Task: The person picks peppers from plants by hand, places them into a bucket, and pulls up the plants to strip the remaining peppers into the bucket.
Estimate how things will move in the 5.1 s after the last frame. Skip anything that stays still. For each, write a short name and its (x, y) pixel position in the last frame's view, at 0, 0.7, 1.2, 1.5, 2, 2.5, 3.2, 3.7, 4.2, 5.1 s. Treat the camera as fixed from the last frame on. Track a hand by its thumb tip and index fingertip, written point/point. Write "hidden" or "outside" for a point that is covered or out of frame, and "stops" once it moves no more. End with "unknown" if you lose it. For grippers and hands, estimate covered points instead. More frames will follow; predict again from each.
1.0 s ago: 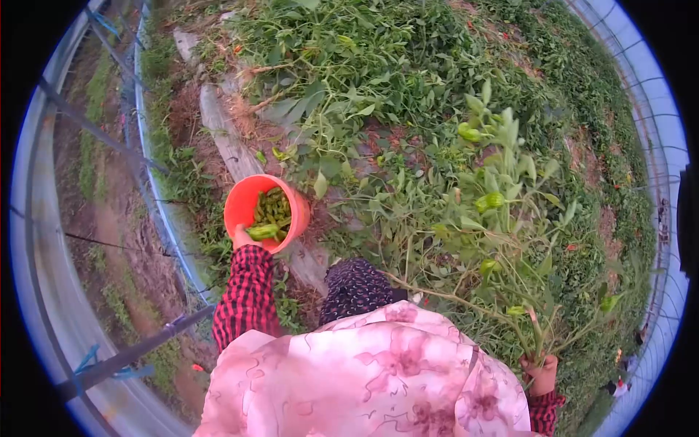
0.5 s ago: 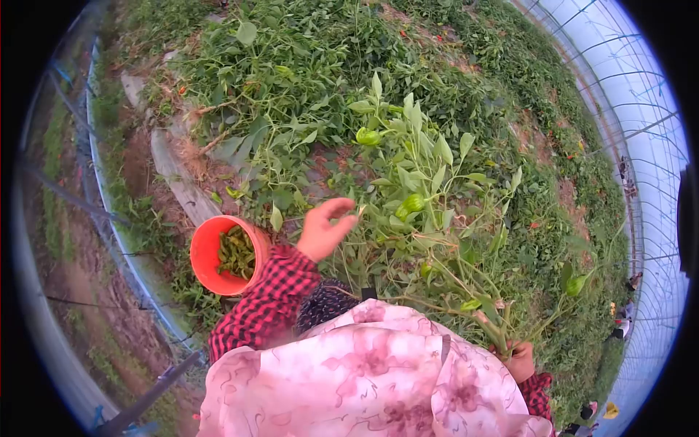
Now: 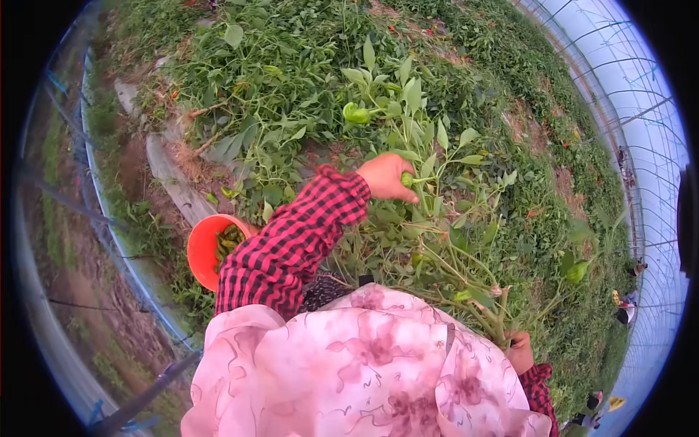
orange plastic bucket: (218, 250) (218, 250) (218, 250) (218, 250) (218, 250) (218, 250) (218, 250) (218, 250) (218, 250) (281, 244)
uprooted pepper plant with forked stem: (442, 213) (474, 224) (465, 215) (470, 217) (513, 236) (519, 261) (497, 252) (491, 269) (496, 280) (560, 289)
small green pepper: (418, 260) (456, 240) (445, 227) (440, 222) hidden hidden (379, 174) hidden hidden hidden
left hand: (412, 196)/(408, 179) (336, 158)/(326, 157) (395, 235)/(395, 216) (428, 235)/(412, 226) (414, 228)/(422, 213) (428, 243)/(417, 228) (389, 186)/(385, 173) (401, 183)/(404, 166) (305, 144)/(302, 135) (310, 247)/(305, 245)
right hand: (493, 347)/(493, 343) (538, 325)/(539, 326) (538, 316)/(535, 320) (521, 319)/(520, 317) (512, 324)/(511, 327) (504, 343)/(500, 344) (526, 373)/(532, 372) (513, 368)/(516, 366) (515, 374)/(517, 368) (579, 352)/(578, 356)

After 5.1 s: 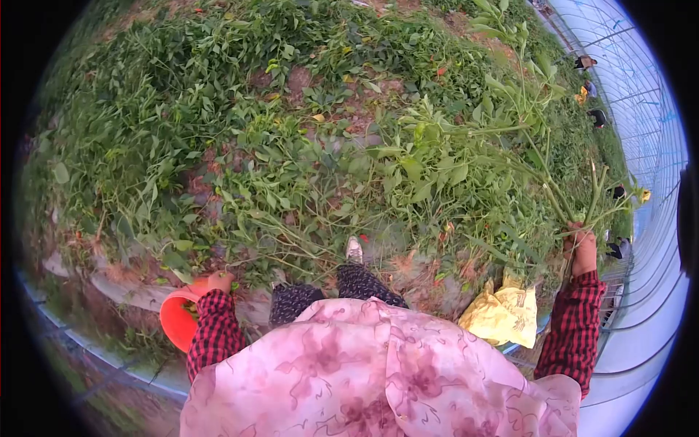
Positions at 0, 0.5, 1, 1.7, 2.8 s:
orange plastic bucket: (188, 312) (201, 299) (204, 293) (191, 303) (196, 299)
uprooted pepper plant with forked stem: (502, 153) (494, 155) (461, 185) hidden hidden
leafy pepper plant: (300, 213) (300, 213) (300, 213) (300, 213) (281, 224)
left hand: (229, 275)/(227, 275) (242, 286)/(239, 290) (248, 308)/(244, 309) (195, 320)/(196, 324) (212, 308)/(201, 308)
right hand: (572, 225)/(573, 228) (559, 209)/(557, 213) (504, 239)/(509, 237) (326, 248)/(328, 246) (289, 236)/(292, 236)

